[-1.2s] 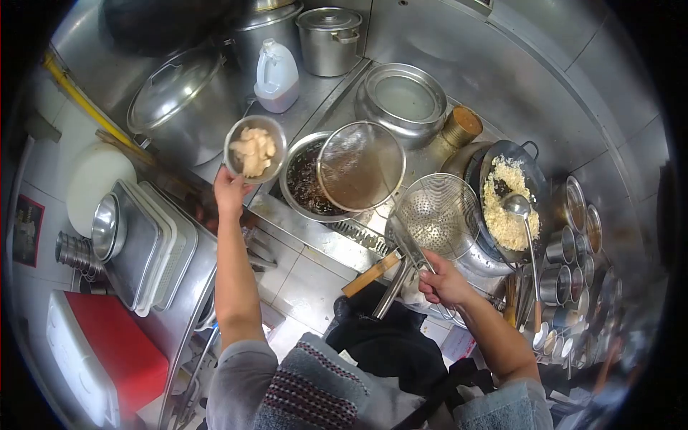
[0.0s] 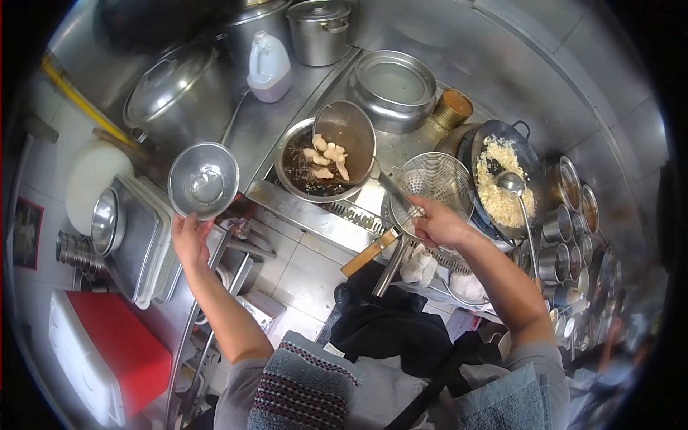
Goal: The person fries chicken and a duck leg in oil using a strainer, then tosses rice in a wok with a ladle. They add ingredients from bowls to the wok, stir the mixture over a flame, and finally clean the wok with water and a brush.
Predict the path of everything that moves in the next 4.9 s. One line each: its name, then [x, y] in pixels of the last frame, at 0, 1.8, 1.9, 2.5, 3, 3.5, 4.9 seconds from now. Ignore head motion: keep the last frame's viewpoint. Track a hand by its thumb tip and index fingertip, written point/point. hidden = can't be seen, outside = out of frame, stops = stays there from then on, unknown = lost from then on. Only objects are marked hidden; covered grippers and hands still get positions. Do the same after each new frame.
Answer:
small steel bowl: [203, 181] outside outside hidden hidden hidden hidden
fine mesh strainer with metal handle: [345, 142] [329, 121] [332, 118] [372, 89] [423, 107] [335, 153] [335, 151]
wire skimmer with wooden handle: [430, 193] [430, 193] [430, 193] [430, 193] [429, 199] [325, 142] [333, 146]
steel ladle with wooden handle: [528, 226] [528, 226] [528, 226] [528, 226] [528, 226] [528, 226] [594, 200]
white cloth: [418, 266] [418, 266] [418, 266] [418, 266] [418, 266] [418, 266] [500, 238]
left hand: [194, 211]/[191, 210] outside outside [389, 326]/[378, 317] [365, 271]/[360, 260] [310, 235]/[293, 223] [508, 235]/[507, 235]
right hand: [415, 218]/[407, 196] [391, 200]/[387, 196] [395, 198]/[391, 194] [450, 195]/[442, 170] [488, 221]/[481, 196] [410, 223]/[399, 211] [618, 182]/[612, 186]

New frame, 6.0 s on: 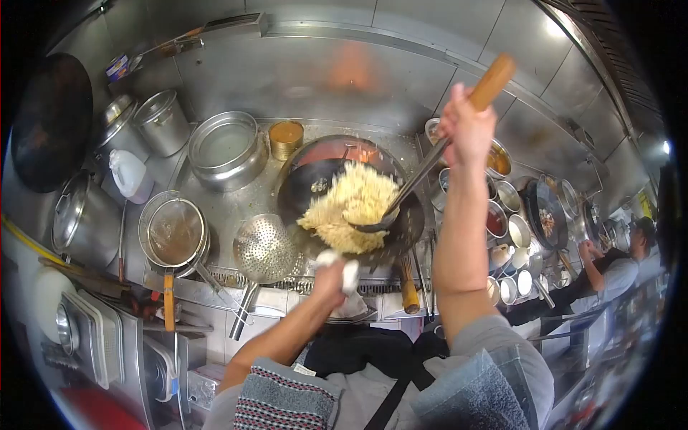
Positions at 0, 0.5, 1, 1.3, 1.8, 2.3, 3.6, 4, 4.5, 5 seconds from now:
black wok: [350, 206] [350, 186] [353, 184] [353, 183] [347, 191] [348, 195] [346, 196] [351, 184] stops
steel ladle with wooden handle: [426, 167] [395, 121] [379, 155] [379, 158] [375, 182] [388, 173] [379, 176] [384, 134] [379, 163] [402, 142]
white cloth: [342, 269] [347, 246] [347, 248] [346, 249] [346, 251] [339, 267] [344, 262] [350, 245] stops
egg fried rice: [349, 209] [343, 185] [346, 187] [347, 187] [344, 194] [349, 209] [347, 199] [345, 182] [346, 190] [356, 188]
left hand: [347, 260]/[350, 260] [351, 238]/[352, 238] [349, 236]/[350, 239] [349, 236]/[350, 238] [347, 246]/[351, 246] [340, 262]/[340, 261] [346, 261]/[346, 262] [351, 238]/[353, 237] [348, 235]/[350, 237] [346, 235]/[346, 237]
right hand: [442, 85]/[447, 100] [379, 71]/[386, 84] [368, 124]/[377, 136] [373, 125]/[381, 134] [377, 133]/[385, 139] [413, 103]/[417, 116] [377, 111]/[382, 120] [356, 109]/[360, 113] [379, 135]/[385, 147] [398, 111]/[405, 121]

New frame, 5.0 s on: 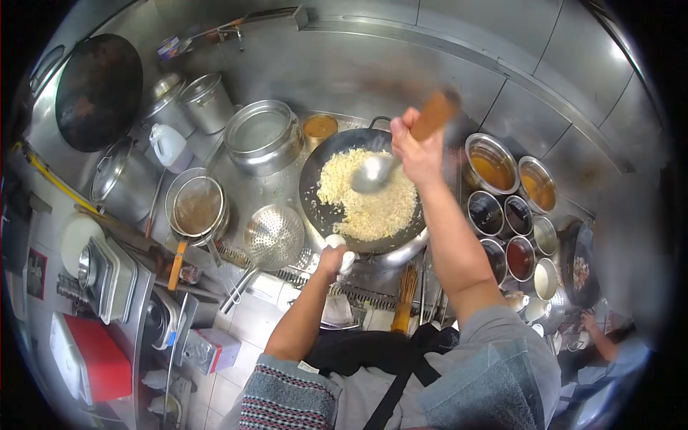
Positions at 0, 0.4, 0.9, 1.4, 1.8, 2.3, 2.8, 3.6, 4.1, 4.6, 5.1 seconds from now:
black wok: [364, 190] [362, 190] [340, 227] [327, 244] [332, 235] [328, 232] [349, 201] [352, 199] [357, 199] [357, 217] [358, 215]
steel ladle with wooden handle: [397, 157] [400, 156] [398, 163] [406, 184] [404, 167] [408, 182] [336, 225] [405, 202] [386, 254] [390, 272] [392, 269]
white cloth: [342, 253] [343, 256] [327, 284] [303, 313] [307, 311] [309, 307] [337, 266] [324, 274] [341, 255] [329, 289] [336, 287]
egg fried rice: [368, 197] [363, 195] [333, 233] [323, 224] [329, 208] [322, 213] [332, 195] [354, 205] [363, 208] [368, 196] [364, 201]
left hand: [344, 243]/[346, 245] [349, 246]/[352, 250] [331, 272]/[335, 268] [313, 296]/[318, 290] [319, 292]/[322, 287] [316, 291]/[319, 290] [340, 257]/[343, 258] [319, 252]/[332, 259] [346, 241]/[349, 244] [334, 283]/[339, 278] [340, 278]/[345, 274]
right hand: [386, 121]/[395, 134] [409, 102]/[413, 112] [440, 64]/[447, 86] [472, 78]/[475, 105] [448, 74]/[451, 96] [460, 66]/[463, 92] [339, 246]/[332, 235] [425, 251]/[418, 220] [425, 301]/[410, 268] [416, 327]/[410, 294] [420, 326]/[411, 290]

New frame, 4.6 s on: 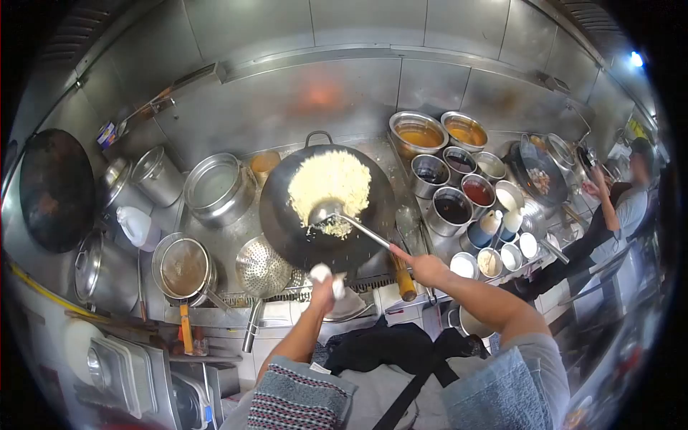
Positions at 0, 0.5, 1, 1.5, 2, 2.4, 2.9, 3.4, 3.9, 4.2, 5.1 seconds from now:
black wok: [327, 209] [327, 206] [318, 195] [313, 192] [320, 220] [329, 202] [330, 190] [330, 195] [330, 195] [330, 195] [320, 227]
steel ladle with wooden handle: [373, 234] [373, 229] [377, 210] [339, 211] [356, 219] [370, 222] [390, 207] [381, 162] [374, 204] [381, 190] [380, 241]
white cloth: [331, 282] [336, 275] [325, 247] [324, 249] [320, 306] [328, 277] [329, 250] [306, 305] [325, 277] [320, 273] [328, 294]
egg fried rice: [329, 186] [327, 190] [314, 202] [301, 203] [314, 202] [328, 183] [327, 191] [331, 191] [328, 197] [327, 199] [325, 219]
left hand: [332, 273]/[335, 269] [335, 266]/[338, 262] [324, 236]/[326, 236] [325, 237]/[327, 238] [323, 291]/[325, 283] [332, 272]/[333, 268] [327, 239]/[330, 241] [300, 290]/[305, 289] [311, 264]/[320, 265] [307, 257]/[320, 261] [325, 271]/[329, 266]
right hand: [418, 268]/[398, 244] [420, 263]/[396, 238] [419, 243]/[399, 220] [367, 241]/[356, 214] [403, 262]/[383, 232] [420, 260]/[398, 235] [435, 227]/[414, 209] [394, 198]/[394, 170] [408, 236]/[393, 209] [417, 217]/[399, 194] [442, 274]/[417, 245]

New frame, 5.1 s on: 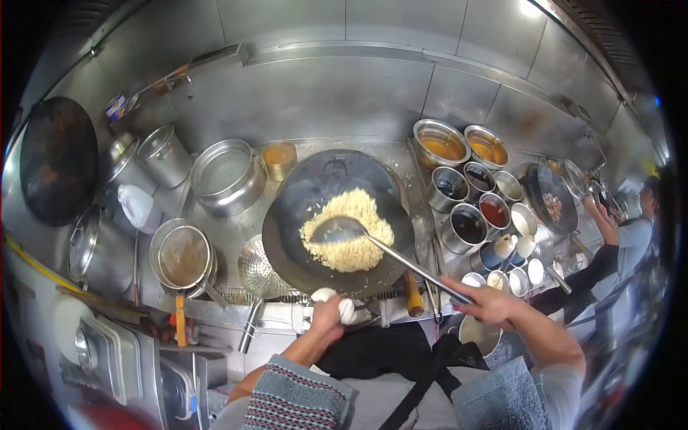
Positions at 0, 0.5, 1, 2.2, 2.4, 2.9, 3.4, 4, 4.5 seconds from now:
black wok: [338, 235] [341, 230] [347, 241] [344, 199] [344, 198] [332, 234] [327, 223] [359, 215] [423, 248]
steel ladle with wooden handle: [403, 260] [388, 264] [423, 235] [399, 188] [380, 212] [383, 232] [365, 233] [372, 266] [454, 312]
white cloth: [339, 306] [326, 313] [340, 329] [344, 258] [343, 258] [329, 317] [313, 290] [332, 281] [361, 303]
egg fried rice: [347, 230] [341, 198] [351, 198] [340, 196] [334, 205] [326, 220] [322, 184] [347, 218] [419, 261]
left hand: [338, 283]/[342, 277] [331, 299]/[334, 294] [345, 310]/[346, 306] [344, 242]/[346, 246] [344, 244]/[347, 245] [334, 299]/[335, 292] [317, 280]/[317, 272] [334, 277]/[330, 267] [372, 299]/[371, 299]
right hand: [461, 301]/[442, 269] [436, 313]/[418, 280] [472, 282]/[456, 250] [411, 228]/[409, 202] [411, 244]/[399, 217] [441, 285]/[419, 253] [406, 286]/[391, 255] [392, 291]/[391, 280] [462, 343]/[458, 324]

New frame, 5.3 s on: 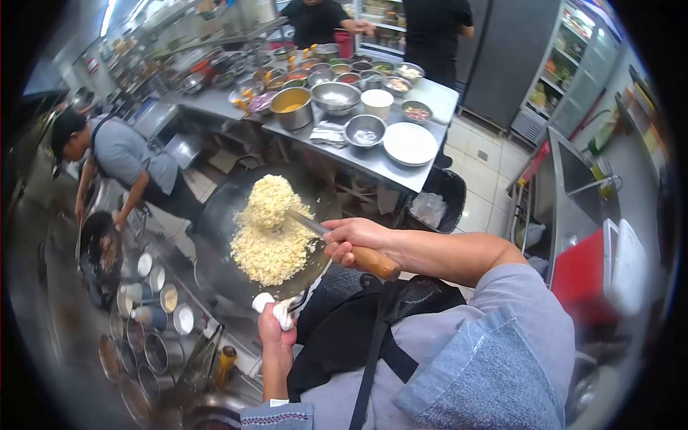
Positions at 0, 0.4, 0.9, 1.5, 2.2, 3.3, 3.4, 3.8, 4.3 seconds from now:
black wok: [269, 236] [339, 156] [343, 117] [295, 155] [225, 371] [286, 392] [270, 400] [271, 401] [259, 405]
steel ladle with wooden handle: [312, 226] [397, 150] [411, 85] [411, 114] [270, 135] [257, 336] [252, 338] [246, 363] [263, 336]
white cloth: [276, 310] [324, 226] [333, 181] [302, 233] [296, 401] [332, 363] [311, 369] [317, 365] [314, 350]
egg fried rice: [272, 243] [341, 163] [343, 122] [298, 163] [229, 371] [287, 390] [279, 392] [274, 401] [257, 408]
left hand: [276, 304]/[279, 306] [326, 216]/[327, 218] [334, 173]/[334, 174] [298, 220]/[302, 221] [276, 400]/[283, 393] [321, 365]/[317, 364] [306, 375]/[303, 371] [309, 370]/[304, 368] [305, 364]/[301, 353]
right hand: [324, 245]/[315, 234] [409, 159]/[405, 153] [414, 91]/[413, 88] [429, 143]/[421, 123] [347, 161]/[320, 142] [243, 282]/[240, 314] [240, 287]/[239, 320] [247, 316]/[240, 338] [266, 275]/[245, 285]

